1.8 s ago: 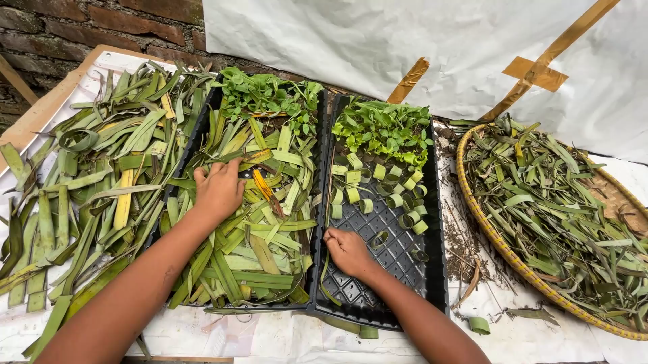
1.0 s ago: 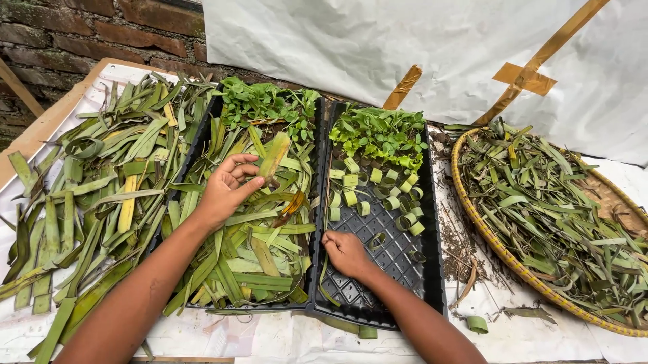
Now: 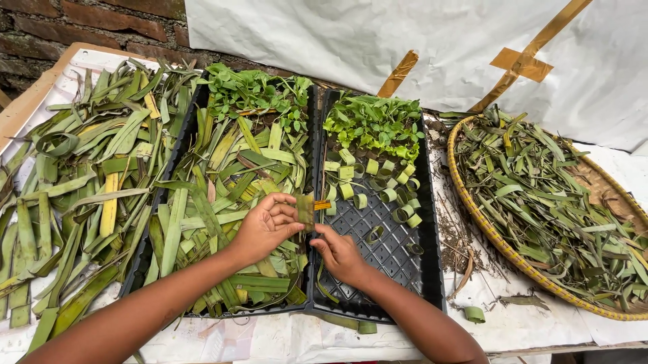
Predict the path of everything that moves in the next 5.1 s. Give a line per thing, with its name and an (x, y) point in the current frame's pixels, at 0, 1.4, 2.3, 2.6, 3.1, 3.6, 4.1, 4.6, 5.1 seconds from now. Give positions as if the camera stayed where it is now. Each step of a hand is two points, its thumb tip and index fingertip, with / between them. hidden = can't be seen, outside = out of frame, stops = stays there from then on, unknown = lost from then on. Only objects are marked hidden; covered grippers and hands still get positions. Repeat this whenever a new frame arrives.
yellow-green leaf strip: (305, 211) (338, 206) (323, 219) (330, 222) (333, 248) (319, 242) (334, 235) (336, 224) (331, 228)
left hand: (302, 228)/(295, 201) (301, 214)/(305, 200) (326, 220)/(316, 190) (329, 226)/(328, 198) (327, 221)/(324, 208) (326, 225)/(321, 202) (327, 232)/(336, 217) (331, 239)/(324, 207) (324, 229)/(317, 211)
right hand: (314, 240)/(310, 231) (331, 232)/(327, 233) (339, 221)/(335, 207) (333, 228)/(336, 223) (339, 229)/(339, 233) (359, 215)/(343, 216) (336, 241)/(332, 240) (341, 226)/(343, 221) (339, 233)/(335, 231)

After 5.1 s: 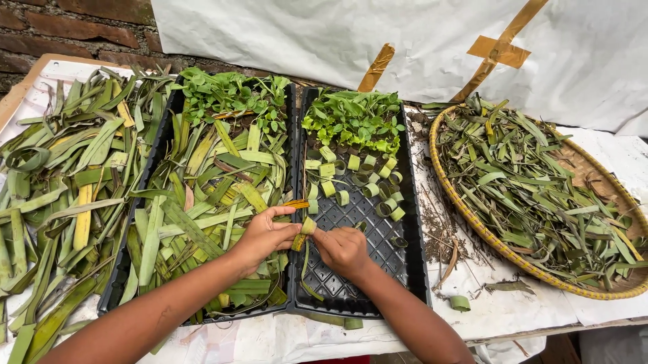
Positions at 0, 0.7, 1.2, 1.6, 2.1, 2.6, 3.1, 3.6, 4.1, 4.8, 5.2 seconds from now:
orange-brown dried leaf strip: (296, 204) (301, 207) (300, 205) (294, 206) (294, 205) (293, 205) (294, 204) (297, 204) (293, 207) (280, 213) (292, 208)
left hand: (299, 229)/(294, 211) (299, 232)/(298, 211) (300, 234)/(299, 210) (305, 235)/(302, 214) (292, 222)/(293, 199) (292, 229)/(294, 210) (304, 225)/(295, 207) (307, 229)/(297, 208) (302, 231)/(293, 213) (307, 236)/(306, 227) (302, 230)/(289, 194)

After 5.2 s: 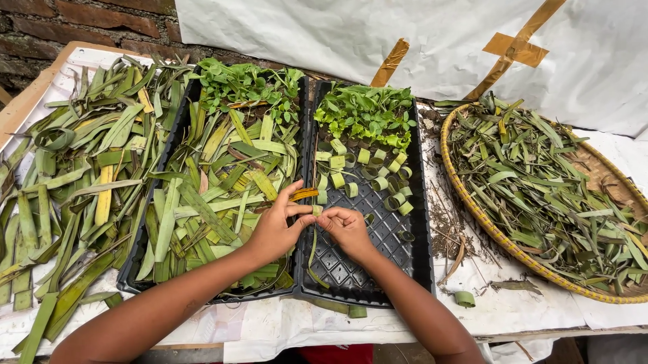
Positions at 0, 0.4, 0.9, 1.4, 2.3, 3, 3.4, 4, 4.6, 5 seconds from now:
left hand: (313, 216)/(301, 180) (313, 217)/(304, 181) (313, 213)/(299, 186) (310, 211)/(297, 195) (308, 209)/(300, 199) (312, 221)/(311, 208) (309, 212)/(297, 193) (310, 216)/(301, 195) stops
right hand: (318, 215)/(318, 217) (317, 218)/(319, 219) (334, 220)/(331, 221) (332, 212)/(329, 211) (320, 215)/(317, 212) (316, 225)/(321, 230) (322, 215)/(318, 216) (320, 218)/(320, 218) (320, 216)/(320, 217) (319, 212)/(321, 212)

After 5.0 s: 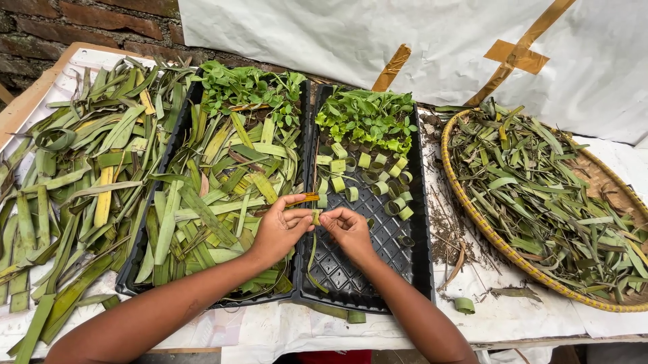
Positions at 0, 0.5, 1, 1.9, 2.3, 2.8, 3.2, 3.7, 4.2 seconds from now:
yellow-green leaf strip: (317, 217) (318, 214) (313, 217) (352, 209) hidden hidden hidden hidden hidden
orange-brown dried leaf strip: (306, 198) (307, 198) (305, 196) (287, 202) (276, 190) stops
left hand: (309, 220)/(304, 197) (314, 223)/(304, 194) (308, 220)/(306, 209) (269, 202)/(269, 180) (256, 187)/(257, 172) (256, 195)/(263, 168) (240, 178)/(247, 142) (253, 192)/(253, 174) (251, 204)/(250, 158)
right hand: (320, 216)/(321, 216) (322, 216)/(324, 211) (318, 224)/(321, 219) (341, 205)/(349, 211) (315, 208)/(314, 199) (314, 196)/(314, 198) (328, 200)/(326, 203) (315, 199)/(311, 195) (315, 207)/(315, 188)

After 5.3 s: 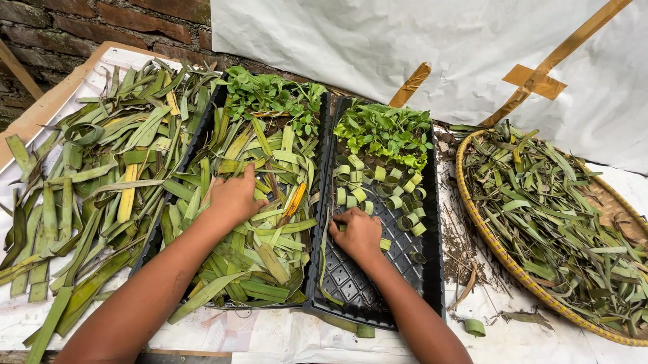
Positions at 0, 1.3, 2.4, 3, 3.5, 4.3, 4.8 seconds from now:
green leaf strip: hidden (284, 173) (330, 233) (344, 231) (342, 245) (323, 236) (325, 228)
thin brown stick: hidden hidden (319, 200) hidden hidden (324, 200) (335, 199)
left hand: (263, 205)/(250, 169) (306, 229)/(312, 236) (323, 247)/(334, 254) (329, 260)/(327, 204) (325, 244)/(332, 214) (315, 230)/(324, 196) (316, 228)/(309, 185)
right hand: (333, 223)/(333, 219) (346, 212)/(345, 214) (347, 218)/(325, 214) (338, 226)/(344, 209) (357, 227)/(357, 216) (323, 235)/(325, 231) (327, 229)/(329, 227)

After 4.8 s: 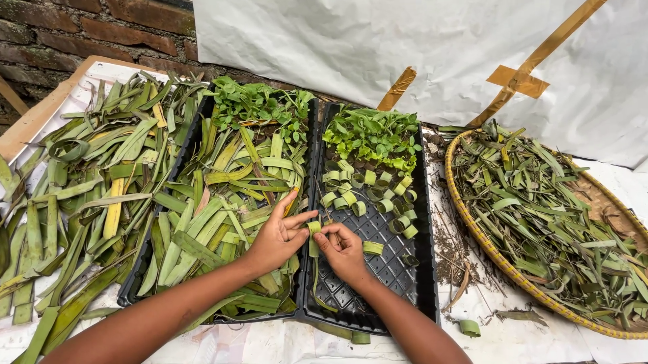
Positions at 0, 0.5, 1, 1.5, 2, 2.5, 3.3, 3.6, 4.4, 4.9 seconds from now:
thin brown stick: (324, 205) (329, 205) (330, 211) (332, 210) (334, 209) (341, 210) (321, 209) (313, 209) (332, 200) (327, 196)
left hand: (305, 235)/(296, 192) (311, 234)/(299, 196) (305, 219)/(294, 193) (307, 222)/(297, 192) (314, 235)/(304, 196) (308, 225)/(304, 199) (308, 228)/(300, 210) (312, 238)/(297, 203) (311, 232)/(301, 201) (315, 235)/(306, 206)
right hand: (316, 235)/(319, 234) (315, 236)/(319, 233) (310, 243)/(318, 229) (308, 257)/(313, 242) (315, 239)/(316, 243) (313, 238)/(318, 235) (316, 239)/(316, 239) (319, 238)/(317, 238) (316, 237)/(320, 237) (316, 233)/(321, 234)

